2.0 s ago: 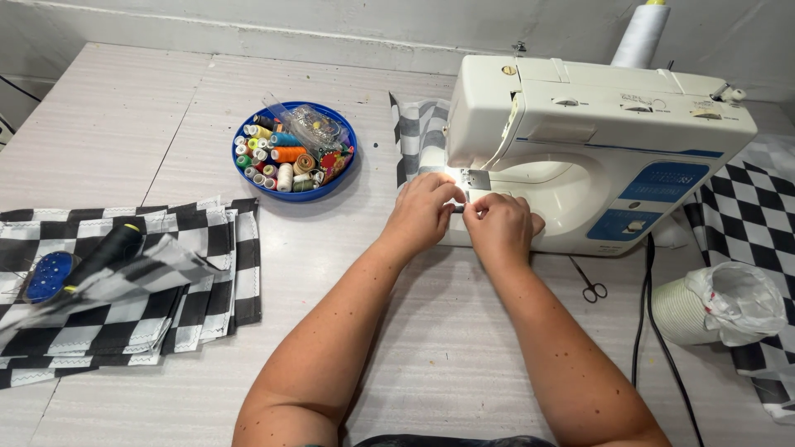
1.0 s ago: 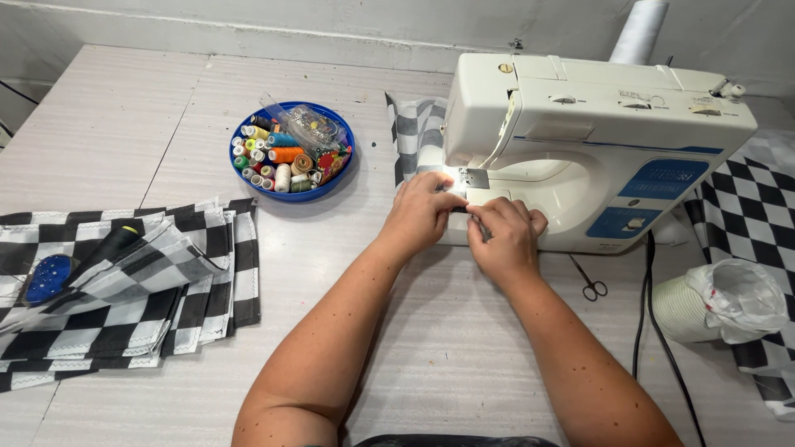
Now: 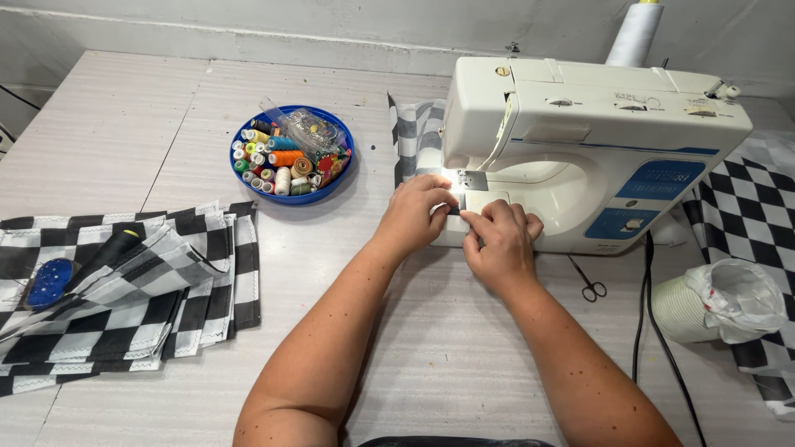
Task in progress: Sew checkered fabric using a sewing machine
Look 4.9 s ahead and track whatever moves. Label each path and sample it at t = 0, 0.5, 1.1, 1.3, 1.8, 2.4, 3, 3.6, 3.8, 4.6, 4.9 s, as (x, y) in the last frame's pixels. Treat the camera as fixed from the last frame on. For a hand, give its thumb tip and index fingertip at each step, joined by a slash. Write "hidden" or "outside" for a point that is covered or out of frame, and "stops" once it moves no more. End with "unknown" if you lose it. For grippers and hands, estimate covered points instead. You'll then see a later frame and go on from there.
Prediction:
left hand: (449, 209)/(453, 208) (448, 208)/(453, 207) (448, 204)/(453, 202) (450, 207)/(451, 202) (450, 212)/(450, 207) (452, 213)/(450, 200) (453, 210)/(451, 191) (455, 202)/(451, 184) stops
right hand: (476, 231)/(466, 218) (474, 230)/(465, 218) (470, 231)/(464, 215) (465, 230)/(463, 212) (463, 225)/(462, 206) (461, 215)/(460, 199) (463, 212)/(462, 192) (571, 203)/(557, 188) (748, 156)/(755, 130) (712, 129)/(732, 109) (723, 125)/(719, 106)

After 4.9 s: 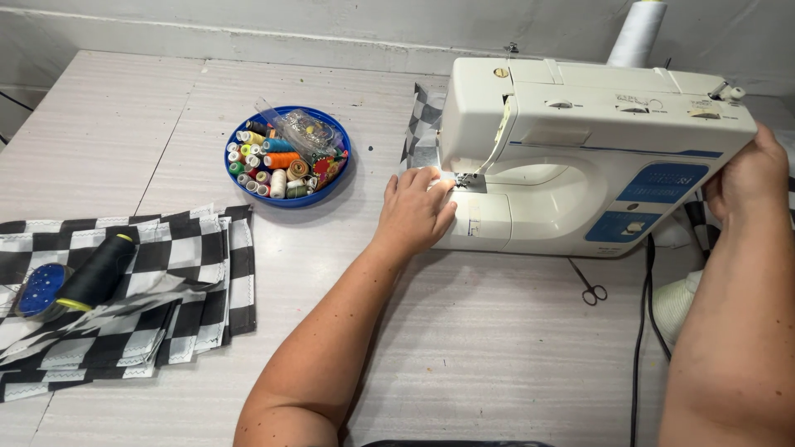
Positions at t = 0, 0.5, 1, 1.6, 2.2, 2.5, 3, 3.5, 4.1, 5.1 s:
black-and-white checkered fabric piece: (421, 142) (420, 141) (421, 141) (421, 141) (411, 148) (409, 150) (403, 169) (403, 177) (410, 180) (432, 224)
left hand: (453, 204)/(450, 187) (452, 204)/(450, 186) (452, 204)/(450, 187) (452, 204)/(449, 184) (451, 205)/(448, 185) (455, 206)/(450, 183) (467, 216)/(447, 197) (476, 229)/(444, 218) (474, 229)/(444, 215) (410, 257)/(377, 246)
right hand: (726, 125)/(723, 105) (719, 152)/(741, 130) (709, 143)/(734, 121) (735, 121)/(720, 110) (721, 198)/(698, 189) (501, 156)/(507, 131) (492, 141)/(494, 127) (488, 133)/(484, 129) (502, 143)/(491, 150) (460, 303)/(464, 291)

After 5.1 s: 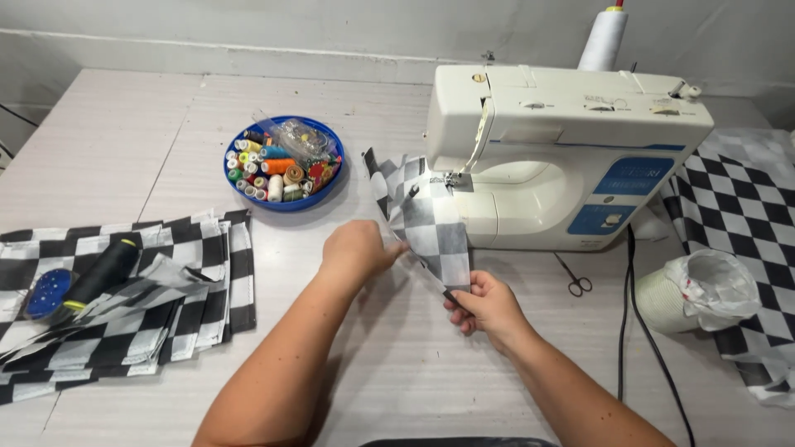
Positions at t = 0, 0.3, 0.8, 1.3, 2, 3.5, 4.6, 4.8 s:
black-and-white checkered fabric piece: (422, 221) (421, 225) (389, 220) (352, 251) (394, 222) (417, 216) (420, 234) (419, 236)
left hand: (402, 251)/(371, 243) (389, 196)/(361, 201) (337, 208)/(334, 215) (270, 326)/(268, 349) (457, 261)/(428, 280) (427, 245)/(428, 236) (447, 219)/(446, 201) (452, 223)/(443, 203)
right hand: (452, 295)/(456, 284) (445, 304)/(448, 294) (447, 304)/(451, 296) (453, 309)/(467, 330) (449, 315)/(458, 327) (445, 302)/(446, 306) stops

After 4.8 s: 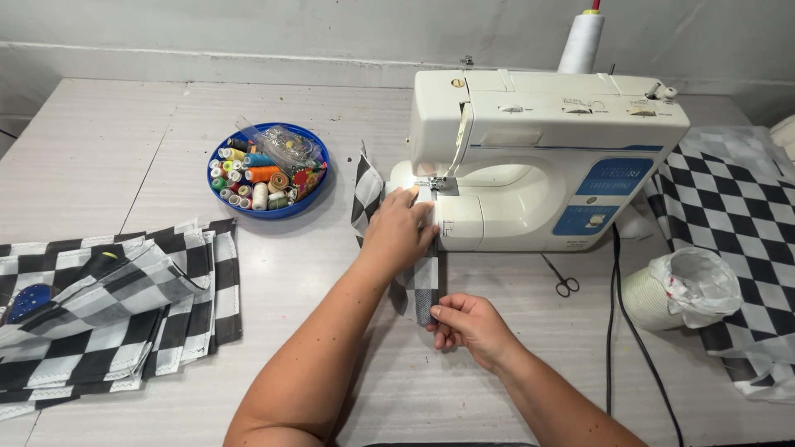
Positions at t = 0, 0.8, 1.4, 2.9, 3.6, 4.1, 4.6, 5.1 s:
black-and-white checkered fabric piece: (405, 241) (403, 242) (401, 237) (386, 225) (382, 218) (377, 203) (375, 196) (375, 191)
left hand: (437, 227)/(429, 207) (438, 234)/(421, 200) (438, 230)/(421, 190) (433, 222)/(422, 199) (427, 218)/(420, 190) (422, 222)/(424, 207) stops
right hand: (432, 310)/(432, 315) (434, 306)/(432, 311) (434, 300)/(432, 301) (433, 281)/(432, 283) (433, 272)/(432, 274) (433, 265)/(432, 267) (434, 261)/(433, 263) (435, 255)/(432, 259)

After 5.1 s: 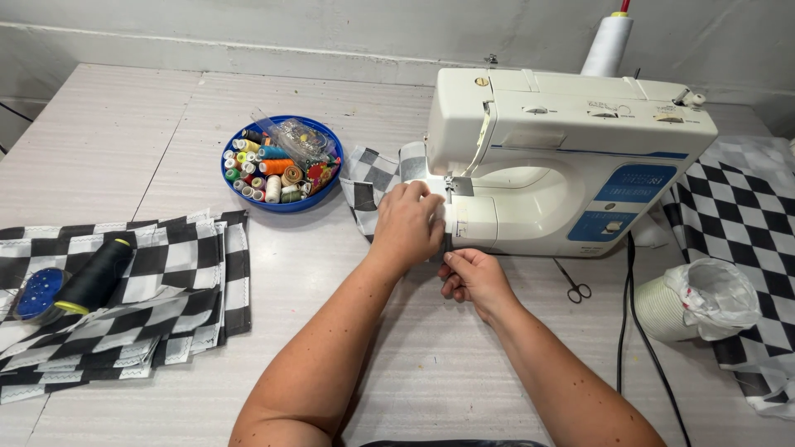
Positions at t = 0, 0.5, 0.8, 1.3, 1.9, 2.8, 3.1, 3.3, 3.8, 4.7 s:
black-and-white checkered fabric piece: (389, 189) (390, 184) (391, 182) (395, 179) (398, 171) (398, 166) (398, 164) stops
left hand: (437, 223)/(439, 203) (435, 225)/(438, 205) (435, 225)/(443, 213) (445, 229)/(443, 219) (448, 221)/(445, 211) (443, 208)/(444, 202) (434, 207)/(443, 196) (433, 202)/(436, 198) (435, 215)/(433, 212) (432, 207)/(433, 206)
right hand: (446, 255)/(443, 259) (446, 249)/(443, 254) (447, 245)/(444, 251) (453, 247)/(449, 251) (471, 256)/(466, 253) (456, 251)/(451, 223) (455, 244)/(454, 221) (455, 240)/(452, 217) (465, 215)/(452, 207) (458, 206)/(461, 210)

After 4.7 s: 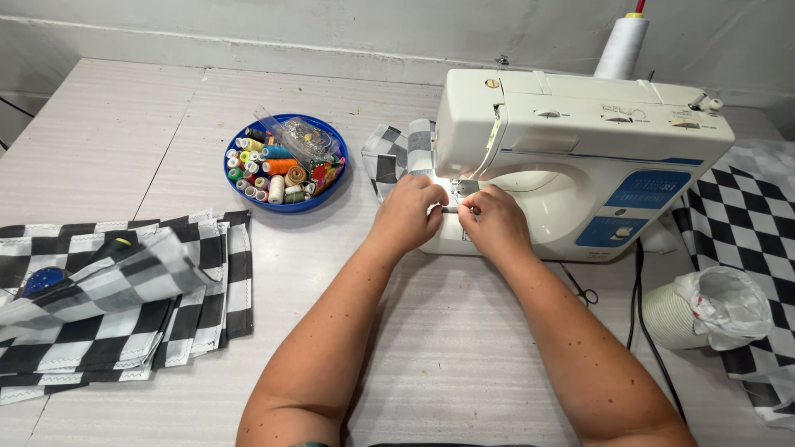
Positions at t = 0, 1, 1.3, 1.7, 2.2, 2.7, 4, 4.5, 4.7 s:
right hand: (464, 208)/(467, 212) (467, 207)/(456, 203) (465, 204)/(460, 206) (464, 202)/(463, 200) (463, 208)/(464, 215) (462, 212)/(465, 218) (463, 229)/(458, 219) stops

